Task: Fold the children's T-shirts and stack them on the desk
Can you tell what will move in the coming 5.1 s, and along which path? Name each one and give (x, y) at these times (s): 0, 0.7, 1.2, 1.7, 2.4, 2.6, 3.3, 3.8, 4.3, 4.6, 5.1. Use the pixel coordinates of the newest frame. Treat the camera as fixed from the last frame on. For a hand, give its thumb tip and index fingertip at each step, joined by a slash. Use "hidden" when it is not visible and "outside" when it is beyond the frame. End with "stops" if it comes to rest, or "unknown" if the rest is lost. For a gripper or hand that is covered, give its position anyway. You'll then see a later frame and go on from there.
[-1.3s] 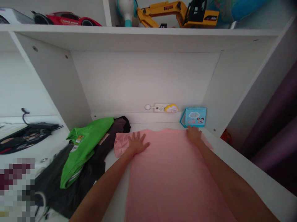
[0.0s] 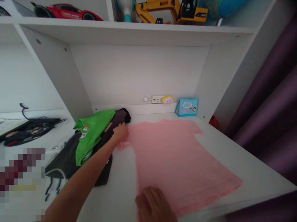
pink printed T-shirt: (172, 160) (179, 157) (181, 157) (180, 159) (174, 162) (174, 162) (184, 164) (181, 160) (181, 160) (168, 161) (169, 154)
left hand: (127, 131)/(128, 129) (148, 113)/(149, 113) (147, 117)/(148, 116) (141, 123)/(141, 122) (152, 137)/(149, 129) unknown

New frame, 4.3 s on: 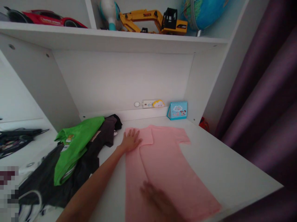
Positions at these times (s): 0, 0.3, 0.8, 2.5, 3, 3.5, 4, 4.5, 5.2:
pink printed T-shirt: (162, 170) (160, 169) (161, 162) (150, 171) (149, 168) stops
left hand: (143, 139)/(141, 131) (159, 141)/(160, 135) (165, 136)/(161, 128) (135, 131)/(134, 130) (154, 146)/(151, 137) (155, 149)/(152, 137) (156, 149)/(149, 135) (151, 179)/(152, 165) outside
right hand: (155, 193)/(150, 175) (184, 136)/(187, 135) (183, 132)/(181, 131) unknown

